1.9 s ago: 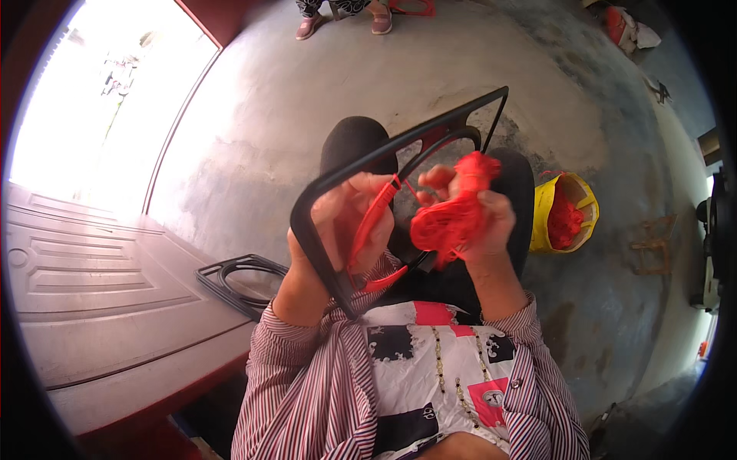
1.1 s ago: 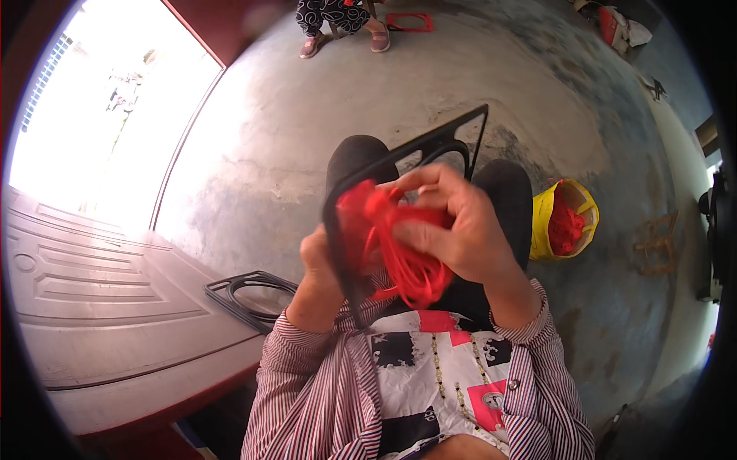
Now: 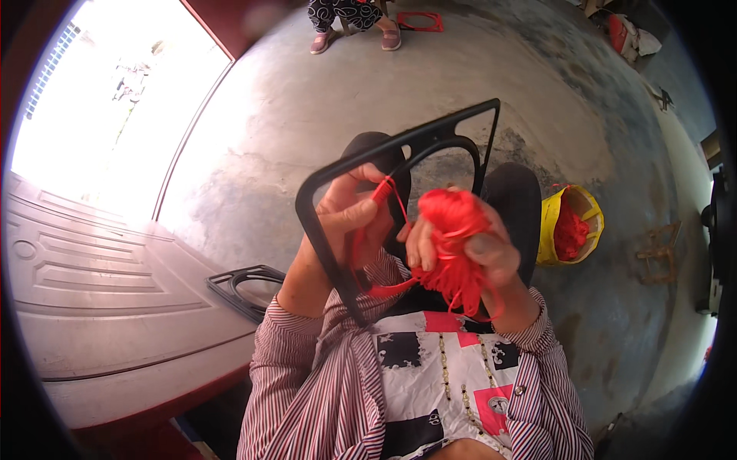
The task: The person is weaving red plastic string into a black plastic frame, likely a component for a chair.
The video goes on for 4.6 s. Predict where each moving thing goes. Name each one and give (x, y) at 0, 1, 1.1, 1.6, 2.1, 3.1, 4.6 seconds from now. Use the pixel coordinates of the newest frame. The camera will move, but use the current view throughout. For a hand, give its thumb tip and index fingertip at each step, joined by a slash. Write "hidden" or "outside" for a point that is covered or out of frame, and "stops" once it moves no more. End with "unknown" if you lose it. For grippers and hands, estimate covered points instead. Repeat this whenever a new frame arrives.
black plastic frame with partly red-wrapped ring: (409, 207) (401, 204) (401, 201) (401, 204) (405, 206) (443, 208) (456, 229)
bundle of red plastic string: (454, 244) (441, 239) (442, 237) (443, 243) (494, 173) (418, 168) (439, 228)
left hand: (371, 198)/(384, 174) (350, 168)/(376, 191) (348, 158)/(366, 200) (355, 171)/(377, 193) (354, 189)/(376, 176) (362, 185)/(425, 199) (406, 219)/(429, 205)
right hand: (495, 240)/(438, 203) (450, 202)/(419, 198) (449, 202)/(418, 196) (455, 207)/(421, 203) (522, 150)/(504, 143) (474, 175)/(450, 167) (465, 176)/(416, 178)

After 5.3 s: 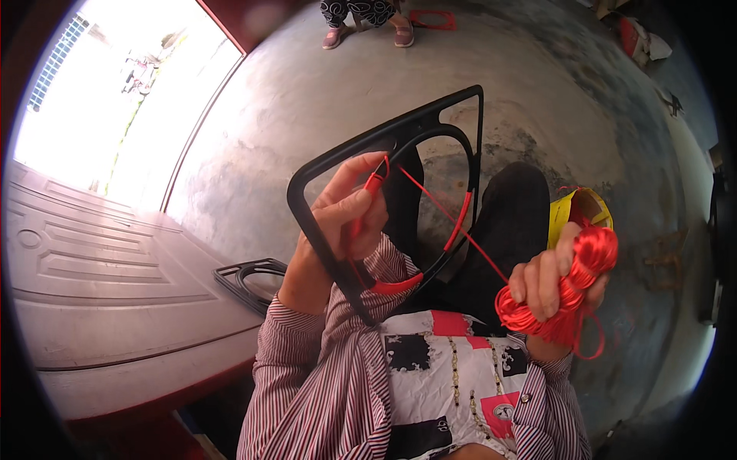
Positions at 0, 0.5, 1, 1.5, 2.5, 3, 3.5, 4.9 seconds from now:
black plastic frame with partly red-wrapped ring: (401, 201) (428, 200) (469, 226) (437, 206) (393, 203) (448, 206) (458, 213) (463, 242)
bundle of red plastic string: (562, 287) (477, 236) (447, 236) (535, 226) (525, 232) (431, 219) (446, 180) (435, 241)
left hand: (360, 186)/(375, 163) (363, 186)/(402, 178) (411, 206)/(442, 192) (370, 182)/(413, 180) (342, 184)/(359, 163) (416, 207)/(435, 188) (362, 180)/(445, 202) (415, 208)/(437, 196)
right hand: (611, 271)/(571, 269) (499, 229)/(477, 181) (483, 191)/(451, 187) (578, 211)/(540, 189) (544, 197)/(514, 198) (457, 214)/(449, 187) (493, 191)/(473, 174) (471, 194)/(445, 193)

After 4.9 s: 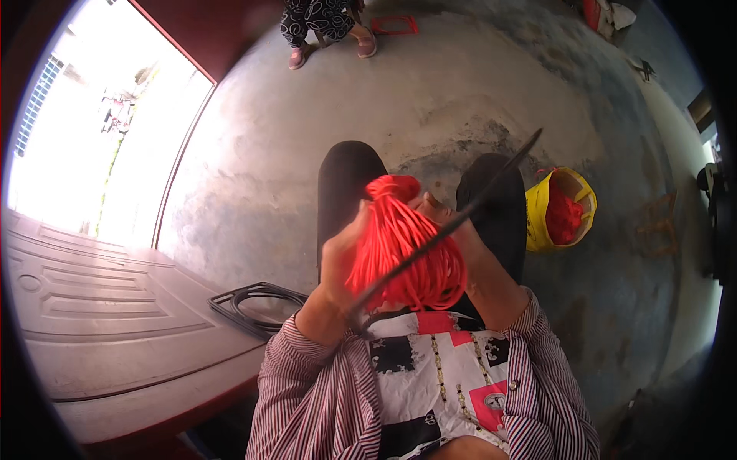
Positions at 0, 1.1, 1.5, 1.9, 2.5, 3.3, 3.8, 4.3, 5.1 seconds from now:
black plastic frame with partly red-wrapped ring: (432, 242) (396, 214) (402, 212) (417, 220) (415, 217) (395, 216) (403, 212) (429, 234) (373, 214)
bundle of red plastic string: (403, 244) (520, 167) (388, 240) (399, 240) (427, 201) (501, 173) (383, 224) (417, 172) (529, 198)
left hand: (380, 215)/(401, 200) (347, 211)/(367, 185) (369, 200)/(388, 183) (369, 232)/(381, 206) (334, 195)/(405, 198) (345, 205)/(367, 178) (350, 204)/(390, 176) (354, 213)/(408, 214) (335, 202)/(354, 173)
right hand: (434, 193)/(409, 196) (558, 149)/(526, 130) (400, 239)/(400, 191) (451, 183)/(417, 183) (458, 172)/(432, 175) (543, 143)/(511, 131) (389, 208)/(392, 166) (446, 143)/(413, 143) (580, 163)/(544, 154)

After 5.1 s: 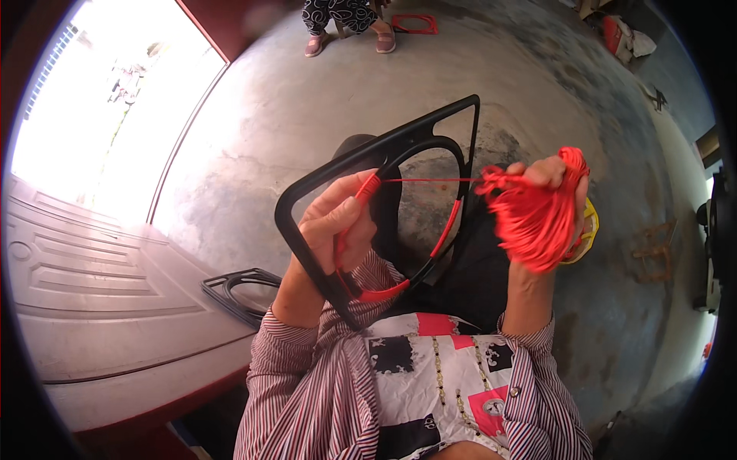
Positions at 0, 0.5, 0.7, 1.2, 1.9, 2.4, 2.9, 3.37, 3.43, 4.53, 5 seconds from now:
black plastic frame with partly red-wrapped ring: (389, 210) (416, 211) (420, 209) (434, 218) (395, 208) (391, 206) (399, 209) (399, 214) (401, 212) (436, 225) (416, 216)
bundle of red plastic string: (539, 209) (404, 230) (404, 227) (416, 180) (496, 210) (441, 222) (420, 217) (507, 187) (487, 188) (412, 238) (442, 211)
left hand: (352, 195)/(372, 168) (339, 179)/(396, 165) (391, 210)/(410, 182) (348, 185)/(431, 205) (352, 191)/(376, 169) (364, 184)/(382, 166) (367, 187)/(386, 171) (358, 193)/(383, 174) (358, 192)/(385, 174) (376, 213)/(415, 195) (344, 187)/(412, 192)
right hand: (589, 182)/(558, 170) (410, 232)/(411, 183) (444, 195)/(433, 181) (467, 177)/(442, 172) (532, 172)/(502, 165) (429, 205)/(420, 185) (405, 217)/(405, 190) (543, 162)/(523, 154) (526, 165)/(505, 154) (469, 184)/(448, 179) (481, 192)/(458, 188)

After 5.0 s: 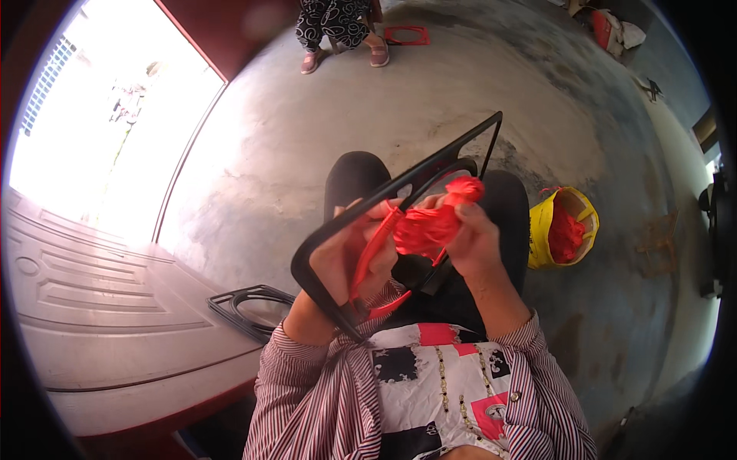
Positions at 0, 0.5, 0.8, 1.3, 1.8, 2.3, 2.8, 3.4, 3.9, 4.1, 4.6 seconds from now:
black plastic frame with partly red-wrapped ring: (403, 228) (363, 224) (378, 230) (395, 219) (428, 255) (393, 221) (376, 217) (420, 224) (434, 244) (396, 223) (382, 222)
bundle of red plastic string: (433, 221) (497, 236) (522, 189) (392, 246) (405, 255) (506, 231) (463, 213) (377, 243) (450, 155) (451, 208) (411, 224)
left hand: (332, 205)/(399, 205) (327, 207)/(340, 181) (339, 213)/(362, 192) (316, 195)/(381, 185) (384, 231)/(398, 210) (343, 207)/(380, 189) (330, 195)/(359, 177) (363, 226)/(397, 203) (342, 212)/(430, 221) (342, 202)/(388, 182) (350, 207)/(365, 181)
right hand: (470, 198)/(447, 197) (574, 215)/(518, 204) (558, 153)/(539, 153) (396, 255)/(386, 197) (430, 199)/(403, 192) (533, 198)/(498, 183) (485, 189)/(452, 175) (448, 200)/(427, 193) (468, 132)/(437, 131) (474, 178)/(438, 179) (401, 210)/(396, 187)

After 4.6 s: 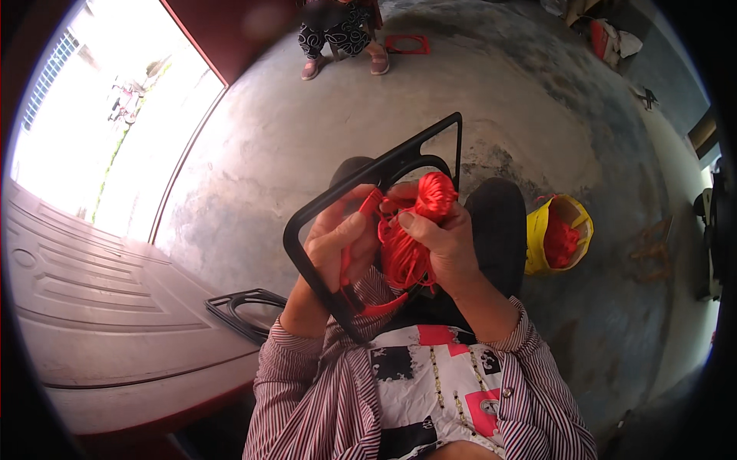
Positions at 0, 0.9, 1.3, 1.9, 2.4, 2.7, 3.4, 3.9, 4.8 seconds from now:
black plastic frame with partly red-wrapped ring: (386, 228) (377, 229) (389, 230) (415, 236) (413, 234) (392, 230) (381, 230) (407, 229) (401, 233)
bundle of red plastic string: (415, 230) (483, 209) (427, 242) (385, 256) (422, 218) (484, 243) (499, 193) (396, 237) (520, 229)
left hand: (356, 213)/(370, 188) (337, 221)/(357, 199) (350, 214)/(375, 196) (360, 236)/(390, 218) (336, 206)/(408, 205) (352, 219)/(373, 193) (331, 209)/(362, 189) (390, 220)/(411, 200) (319, 201)/(388, 194)
right hand: (405, 217)/(401, 195) (525, 171)/(502, 167) (463, 211)/(434, 186) (458, 209)/(443, 207) (457, 194)/(434, 189) (532, 233)/(486, 215) (529, 181)/(511, 156) (432, 218)/(429, 206) (569, 181)/(531, 181)

